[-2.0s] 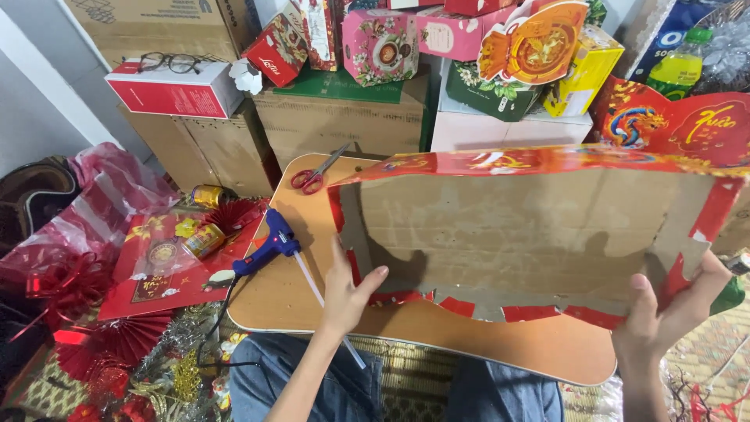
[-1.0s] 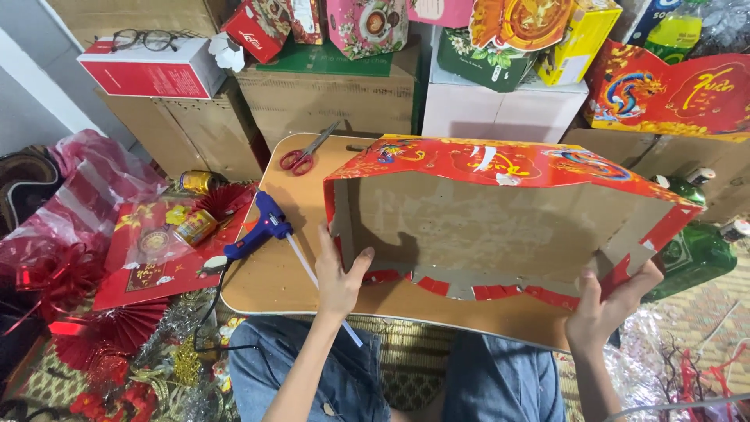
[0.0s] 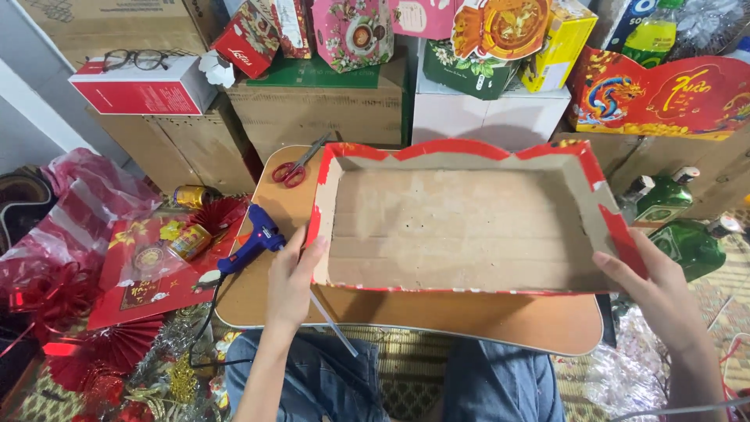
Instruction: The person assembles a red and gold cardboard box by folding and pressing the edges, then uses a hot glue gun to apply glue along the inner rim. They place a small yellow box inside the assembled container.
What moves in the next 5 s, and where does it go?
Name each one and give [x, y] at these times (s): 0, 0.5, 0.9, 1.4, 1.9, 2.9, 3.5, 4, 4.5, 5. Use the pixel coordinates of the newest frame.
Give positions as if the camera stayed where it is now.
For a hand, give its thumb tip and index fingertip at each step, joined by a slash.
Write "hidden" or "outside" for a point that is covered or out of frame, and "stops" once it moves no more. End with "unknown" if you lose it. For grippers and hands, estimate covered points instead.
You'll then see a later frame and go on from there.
left hand: [319, 243]/[328, 229] [286, 186]/[316, 181] [332, 146]/[346, 135] [331, 162]/[330, 155] [336, 162]/[329, 164] [333, 155]/[341, 132] [325, 195]/[335, 173] [302, 227]/[313, 207] [297, 227]/[310, 207] [291, 228]/[305, 207]
right hand: [603, 260]/[604, 233] [661, 185]/[598, 184] [614, 131]/[555, 129] [619, 135]/[570, 143] [610, 135]/[569, 145] [570, 136]/[550, 138] [582, 145]/[592, 146] [610, 141]/[597, 157] [586, 152]/[592, 149] [582, 153]/[589, 149]

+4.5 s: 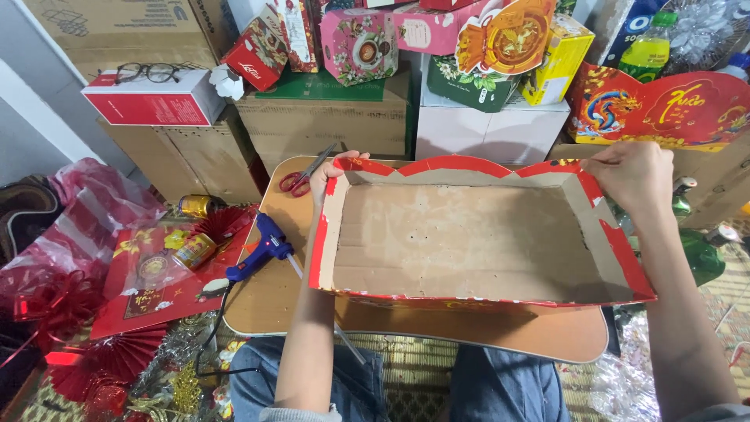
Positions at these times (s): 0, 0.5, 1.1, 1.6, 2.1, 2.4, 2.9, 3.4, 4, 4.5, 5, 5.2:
red and gold cardboard tray box: [469, 236] [471, 235] [469, 236] [469, 238] [468, 238] [469, 237] [461, 238] [460, 237] [473, 241] [468, 249] [531, 277] [538, 278]
left hand: [301, 242]/[314, 222] [295, 243]/[309, 222] [298, 241]/[314, 221] [300, 238]/[317, 217] [320, 204]/[337, 186] [333, 183]/[351, 165] [318, 173]/[329, 150] [470, 264]/[492, 251] [402, 238]/[403, 210] [340, 233]/[346, 186] outside/[490, 399] outside/[559, 403]
right hand: [592, 167]/[598, 165] [587, 168]/[594, 165] [585, 173]/[593, 165] [594, 166]/[604, 167] [577, 175]/[600, 184] [651, 183]/[659, 191] [579, 319]/[565, 304] [574, 318]/[582, 314] [595, 295]/[590, 287] [617, 235]/[601, 227] [578, 169]/[567, 165] [547, 182]/[536, 161]

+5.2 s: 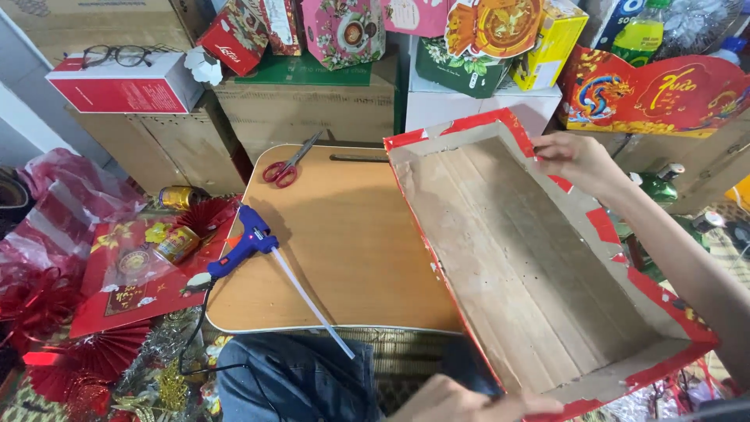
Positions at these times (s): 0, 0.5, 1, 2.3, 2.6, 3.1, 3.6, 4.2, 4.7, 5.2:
red and gold cardboard tray box: [533, 267] [528, 261] [516, 268] stops
left hand: [519, 419]/[554, 397] [426, 222]/[418, 238] [438, 268]/[428, 287] stops
right hand: [543, 170]/[532, 148] [513, 135]/[523, 136] [485, 142]/[479, 140] [489, 164]/[487, 156] [487, 162]/[486, 152] [483, 159]/[482, 152] [485, 160]/[485, 155] [482, 162]/[487, 145] [485, 165]/[490, 160] [485, 172]/[483, 153]

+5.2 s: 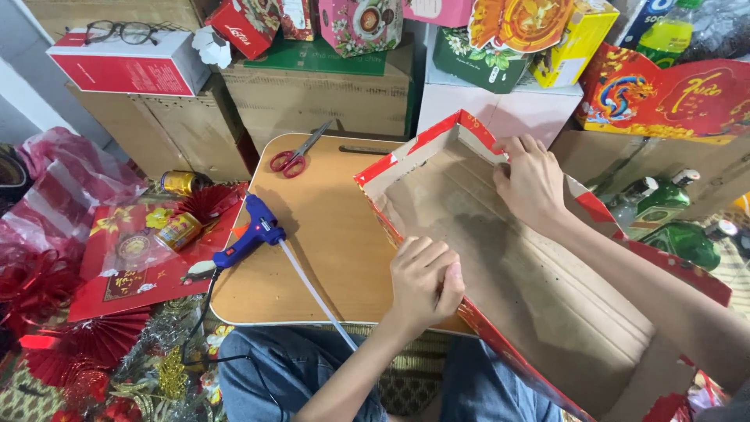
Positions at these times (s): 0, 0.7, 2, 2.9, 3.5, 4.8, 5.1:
red and gold cardboard tray box: [533, 270] [546, 267] [545, 267] [547, 264] stops
left hand: [457, 263]/[447, 283] [460, 264]/[456, 275] [463, 266]/[459, 279] [603, 231]/[621, 220] [641, 228]/[636, 228] [623, 232]/[642, 212] [638, 234]/[637, 233]
right hand: [500, 170]/[499, 150] [618, 159]/[596, 157] [634, 248]/[650, 237] [655, 267]/[654, 232] [657, 267]/[641, 240] stops

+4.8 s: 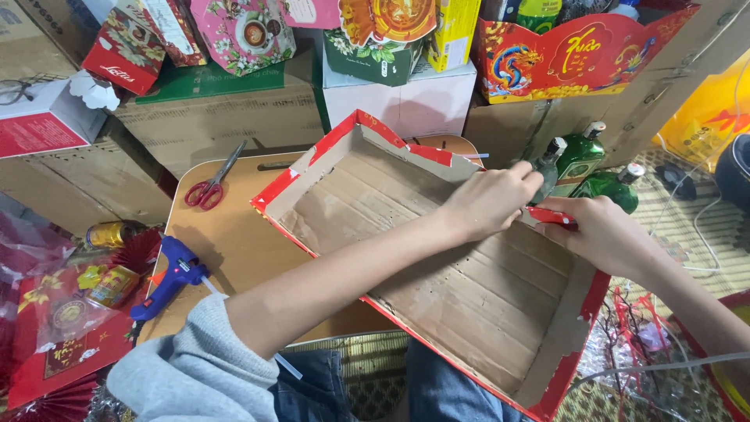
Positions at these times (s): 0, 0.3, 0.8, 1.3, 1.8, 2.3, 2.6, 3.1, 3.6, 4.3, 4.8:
red and gold cardboard tray box: [436, 253] [436, 254] [437, 255] [435, 257] [443, 254] [373, 285] [377, 290] [394, 273] [368, 235] [357, 209] [364, 204]
left hand: [514, 206]/[524, 185] [519, 208]/[517, 208] [526, 209]/[533, 205] [514, 204]/[519, 204] [431, 183]/[402, 196] [254, 281]/[236, 311] outside/[264, 305] [188, 276]/[213, 246] [182, 289]/[228, 274] [202, 237]/[226, 220] [205, 253]/[204, 212]
right hand: [553, 231]/[541, 210] [550, 232]/[537, 211] [551, 231]/[545, 219] [550, 235]/[538, 213] [546, 234]/[531, 195] [497, 204]/[482, 206] [492, 246]/[456, 214] [449, 252]/[468, 220] [409, 295]/[427, 288] [385, 268]/[404, 255] [559, 244]/[538, 279]

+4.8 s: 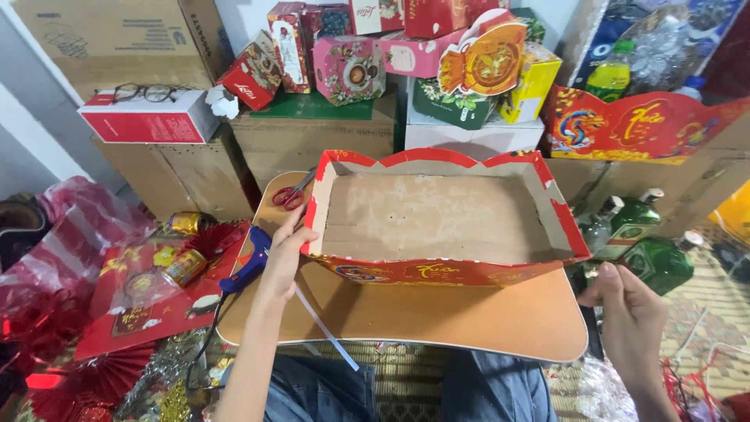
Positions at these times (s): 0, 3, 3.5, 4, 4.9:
left hand: [310, 235]/[309, 206] [368, 220]/[383, 197] [376, 220]/[387, 197] [371, 212]/[386, 191] [377, 200]/[383, 186]

